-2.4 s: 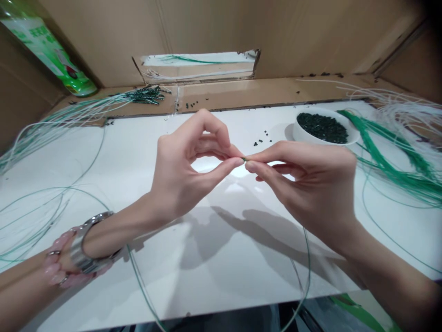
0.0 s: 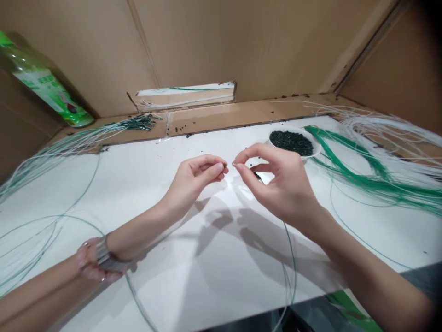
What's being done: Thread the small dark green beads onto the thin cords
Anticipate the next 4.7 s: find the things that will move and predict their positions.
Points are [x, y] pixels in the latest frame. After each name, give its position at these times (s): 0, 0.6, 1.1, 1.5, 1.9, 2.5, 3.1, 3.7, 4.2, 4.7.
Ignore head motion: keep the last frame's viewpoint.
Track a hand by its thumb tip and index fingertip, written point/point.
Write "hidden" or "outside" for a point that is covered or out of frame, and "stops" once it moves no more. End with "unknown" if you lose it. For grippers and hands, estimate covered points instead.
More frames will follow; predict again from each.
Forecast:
green and white cord pair with beads: [294, 263] [279, 252] [280, 253] [278, 253] [274, 255] [266, 253] [268, 258] [265, 253] [271, 251] [272, 261]
small dark green bead: [226, 165] [225, 176] [226, 178] [226, 176] [225, 175] [224, 175] [227, 181] [222, 177] [219, 173] [221, 173]
left hand: [228, 164]/[227, 168] [225, 176]/[228, 177] [227, 177]/[230, 180] [227, 178]/[230, 180] [226, 176]/[226, 177] [223, 175]/[226, 179] [226, 179]/[228, 184] [221, 175]/[223, 179] stops
right hand: [242, 168]/[237, 170] [235, 180]/[229, 183] [236, 182]/[229, 186] [234, 179]/[230, 184] [230, 180]/[230, 188] [236, 175]/[231, 184] [237, 182]/[234, 189] [230, 182]/[226, 180] [233, 174]/[230, 179] [225, 177]/[223, 182]

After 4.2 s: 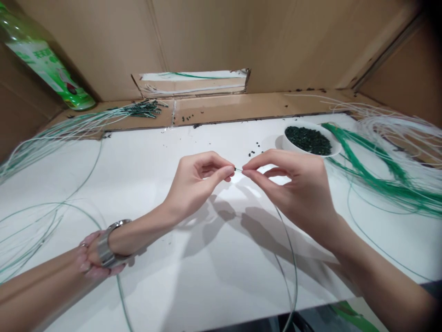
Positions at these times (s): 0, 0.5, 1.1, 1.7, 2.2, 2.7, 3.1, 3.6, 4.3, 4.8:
green and white cord pair with beads: [294, 258] [292, 268] [300, 263] [319, 266] [320, 263] [325, 264] [321, 264] stops
left hand: [236, 170]/[235, 175] [239, 169]/[235, 175] [251, 149]/[247, 154] [252, 155]/[249, 156] [254, 150]/[252, 145] [247, 157]/[242, 147] [249, 164]/[240, 153] stops
right hand: [250, 171]/[247, 176] [240, 173]/[237, 178] [257, 156]/[255, 160] [285, 135]/[283, 140] [277, 142]/[275, 146] [263, 171]/[266, 176] [262, 172]/[264, 178] stops

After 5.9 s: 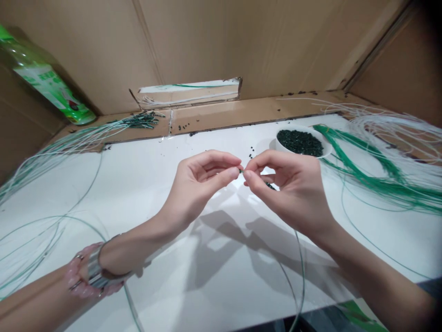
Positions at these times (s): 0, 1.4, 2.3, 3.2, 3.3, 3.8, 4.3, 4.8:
green and white cord pair with beads: [303, 264] [298, 260] [298, 265] [295, 268] [294, 268] [288, 268] stops
left hand: [241, 172]/[240, 166] [240, 171]/[241, 172] [238, 173]/[243, 175] [237, 168]/[239, 174] stops
right hand: [247, 176]/[249, 184] [244, 171]/[243, 182] [247, 173]/[248, 183] [244, 170]/[246, 178] [245, 169]/[244, 177] stops

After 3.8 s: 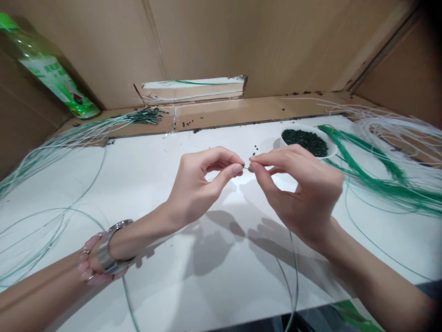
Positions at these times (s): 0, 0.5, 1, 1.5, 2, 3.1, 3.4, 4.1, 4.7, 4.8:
green and white cord pair with beads: [296, 264] [295, 265] [295, 264] [294, 264] [294, 262] [293, 266] [292, 266] [300, 268] [312, 256] [315, 256]
left hand: [242, 168]/[245, 171] [241, 168]/[243, 172] [241, 168]/[243, 173] [241, 169]/[242, 173] [239, 170]/[242, 174] [235, 170]/[237, 177] [236, 167]/[236, 173] [243, 171]/[241, 176] [253, 157]/[252, 155] [254, 157]/[255, 157]
right hand: [254, 164]/[254, 173] [253, 167]/[250, 177] [255, 165]/[250, 178] [253, 168]/[248, 179] [253, 169]/[249, 178] [247, 175]/[245, 169] [245, 171]/[243, 174] [245, 177]/[245, 183] [301, 120]/[298, 127] [295, 121]/[294, 128]

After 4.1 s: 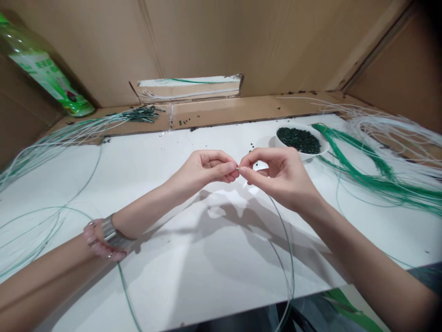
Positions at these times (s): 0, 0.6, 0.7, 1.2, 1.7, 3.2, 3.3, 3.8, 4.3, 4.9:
green and white cord pair with beads: [291, 256] [304, 246] [307, 246] [315, 255] [317, 261] [299, 252] stops
small dark green bead: hidden hidden hidden hidden [230, 163] [237, 173] stops
left hand: [239, 167]/[237, 172] [249, 155]/[248, 152] [251, 155]/[251, 155] [252, 151]/[248, 156] [233, 158]/[229, 167] [240, 169]/[238, 181] [238, 170]/[239, 180] [241, 173]/[242, 180] [241, 175]/[242, 178] [242, 172]/[242, 176]
right hand: [241, 173]/[241, 178] [294, 117]/[291, 124] [288, 119]/[288, 125] [276, 130]/[274, 135] [253, 163]/[253, 168] [244, 180]/[251, 188] [245, 180]/[250, 189] [245, 178]/[250, 188] [243, 179]/[249, 189] [244, 182]/[247, 189]

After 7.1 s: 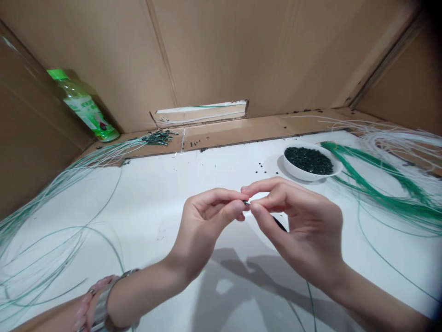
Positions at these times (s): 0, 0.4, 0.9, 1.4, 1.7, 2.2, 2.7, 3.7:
left hand: [245, 202]/[248, 203] [245, 202]/[251, 205] [247, 206]/[252, 206] [248, 210]/[257, 210] [247, 209]/[253, 208] [247, 206]/[252, 206] [246, 209]/[251, 208] [240, 205]/[237, 215]
right hand: [252, 209]/[254, 218] [252, 210]/[258, 218] [254, 212]/[258, 220] [253, 211]/[258, 221] [253, 216]/[259, 225] [250, 212]/[254, 219] [252, 214]/[256, 222] [245, 210]/[243, 214]

